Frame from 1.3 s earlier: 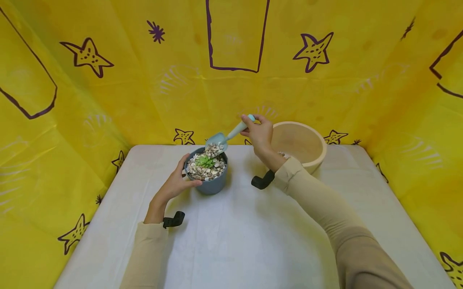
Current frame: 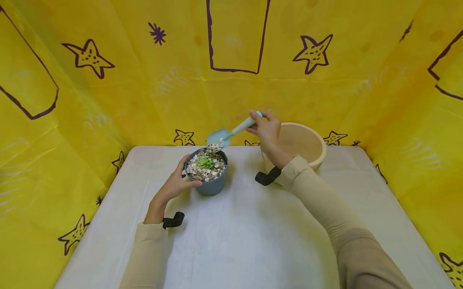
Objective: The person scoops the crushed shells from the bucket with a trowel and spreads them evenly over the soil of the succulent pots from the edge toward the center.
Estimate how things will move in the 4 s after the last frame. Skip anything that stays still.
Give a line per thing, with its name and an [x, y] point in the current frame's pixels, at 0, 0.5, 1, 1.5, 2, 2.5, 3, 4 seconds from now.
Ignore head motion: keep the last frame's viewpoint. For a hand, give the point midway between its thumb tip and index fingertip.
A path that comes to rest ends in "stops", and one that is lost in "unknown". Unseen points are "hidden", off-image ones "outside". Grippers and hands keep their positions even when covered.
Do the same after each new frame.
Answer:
light blue trowel: [231, 133] [238, 136] [239, 137] [240, 140] [236, 138] [233, 137] [252, 129] [276, 127]
right hand: [249, 110] [251, 113] [251, 115] [252, 116] [249, 120] [246, 120] [271, 108] [304, 102]

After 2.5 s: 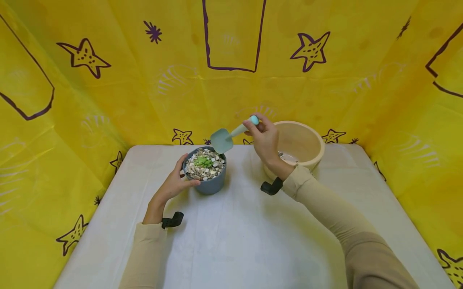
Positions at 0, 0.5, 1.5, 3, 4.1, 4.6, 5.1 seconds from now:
light blue trowel: [231, 136] [249, 128] [273, 126] [297, 131] [289, 145] stops
right hand: [243, 118] [269, 106] [301, 100] [319, 107] [299, 124] [298, 126] [306, 127]

